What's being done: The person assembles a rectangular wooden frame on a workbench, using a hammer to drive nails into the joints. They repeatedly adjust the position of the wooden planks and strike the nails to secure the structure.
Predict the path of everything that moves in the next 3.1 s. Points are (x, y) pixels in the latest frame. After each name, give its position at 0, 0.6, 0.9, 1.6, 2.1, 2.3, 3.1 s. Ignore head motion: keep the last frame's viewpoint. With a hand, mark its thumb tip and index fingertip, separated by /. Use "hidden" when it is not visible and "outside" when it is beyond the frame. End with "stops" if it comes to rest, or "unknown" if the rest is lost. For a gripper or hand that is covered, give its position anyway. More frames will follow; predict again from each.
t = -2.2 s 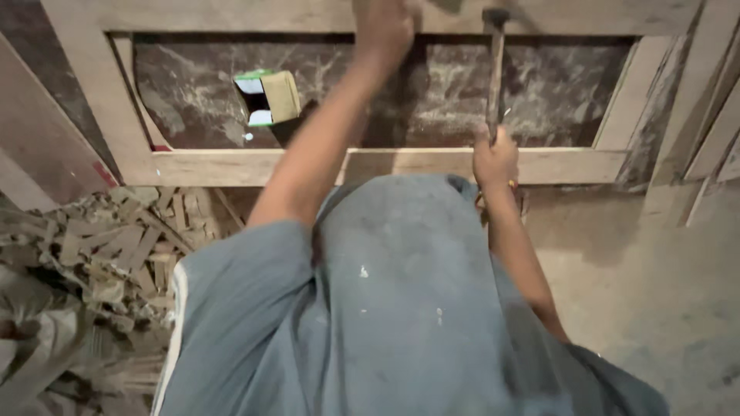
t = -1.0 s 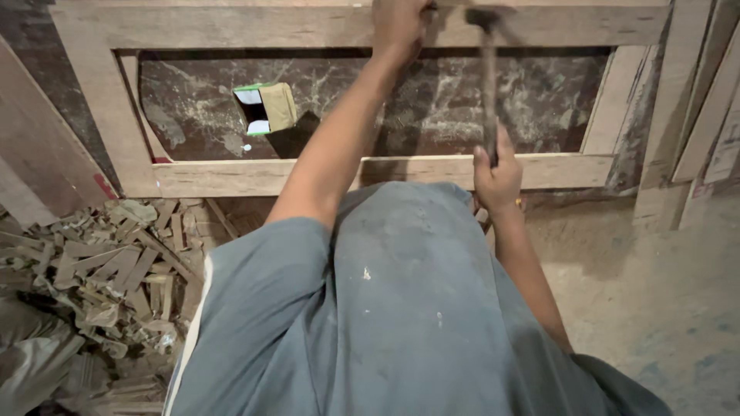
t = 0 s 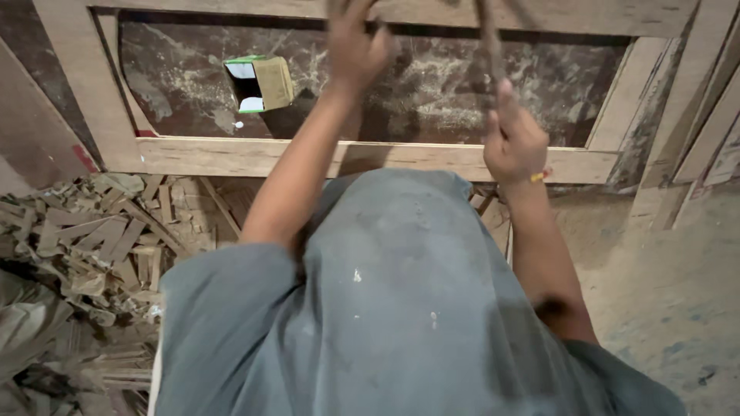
wooden-handled hammer: (493, 49) (492, 74) (544, 74) (496, 68) (570, 118) (585, 104) (583, 81)
left hand: (363, 33)/outside (246, 89)/(249, 77) (246, 84)/(251, 74) (337, 54)/(333, 57) (490, 20)/(497, 4) (523, 8)/outside (526, 17)/(545, 0)
right hand: (494, 115)/(505, 84) (491, 127)/(505, 100) (497, 132)/(520, 115) (492, 137)/(511, 107) (539, 173)/(560, 157) (547, 164)/(581, 141) (555, 142)/(587, 113)

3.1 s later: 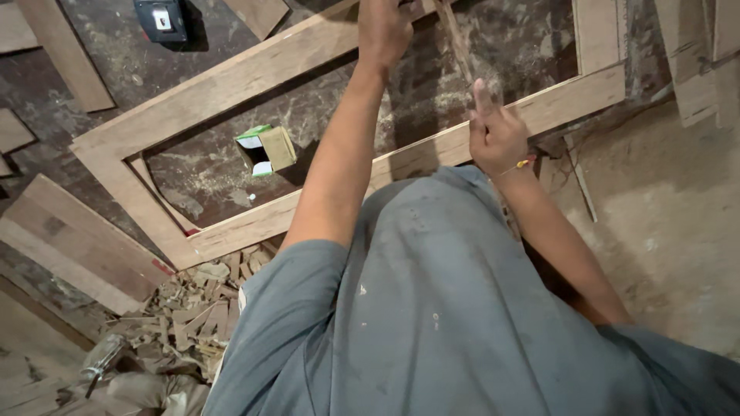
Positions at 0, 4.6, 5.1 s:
wooden-handled hammer: (459, 46) (460, 46) (477, 27)
right hand: (471, 111)/(474, 75) (471, 105)/(476, 66) (470, 86)/(478, 53)

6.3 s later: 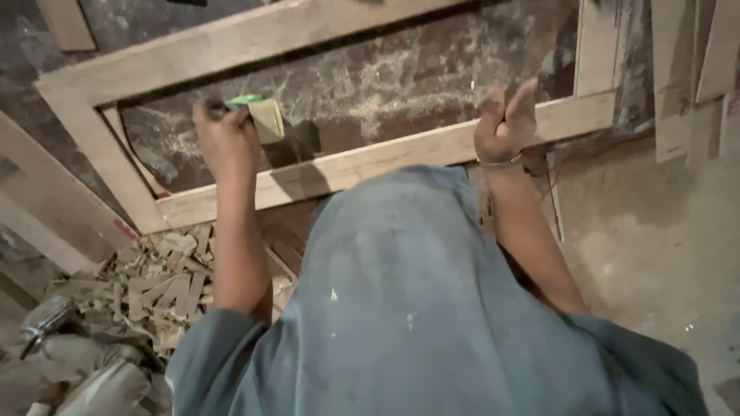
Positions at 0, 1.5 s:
wooden-handled hammer: (541, 46) (479, 29)
green cardboard nail box: (260, 119) (280, 101)
left hand: (246, 120)/(245, 112) (334, 77)/(331, 71)
right hand: (495, 92)/(519, 69) (488, 99)/(499, 65)

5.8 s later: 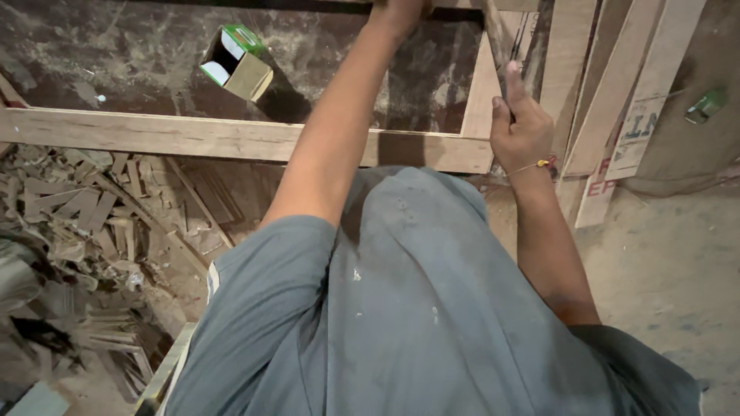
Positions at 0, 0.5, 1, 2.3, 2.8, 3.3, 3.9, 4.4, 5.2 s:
wooden-handled hammer: (497, 37) (485, 39) (495, 43) (548, 76) (523, 52) (561, 70) (533, 71) (651, 123) (527, 82)
green cardboard nail box: (237, 64) (237, 64) (251, 81) (261, 72) (261, 72) (261, 72) (261, 72) (261, 63) (254, 77)
right hand: (497, 102)/(512, 63) (492, 105)/(501, 68) (498, 106)/(515, 80) (525, 134)/(553, 109) (518, 124)/(537, 88) (530, 125)/(562, 101) (528, 124)/(547, 101) (570, 134)/(601, 116) (511, 154)/(528, 118)

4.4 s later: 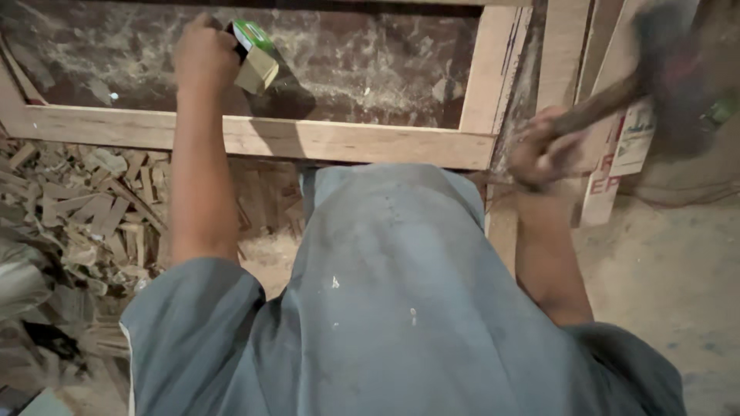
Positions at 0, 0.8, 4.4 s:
wooden-handled hammer: (613, 99) (502, 73) outside
green cardboard nail box: (253, 57) (246, 69) (56, 34)
right hand: (541, 116)/(567, 95) (491, 144)/(505, 107) (43, 40)/outside

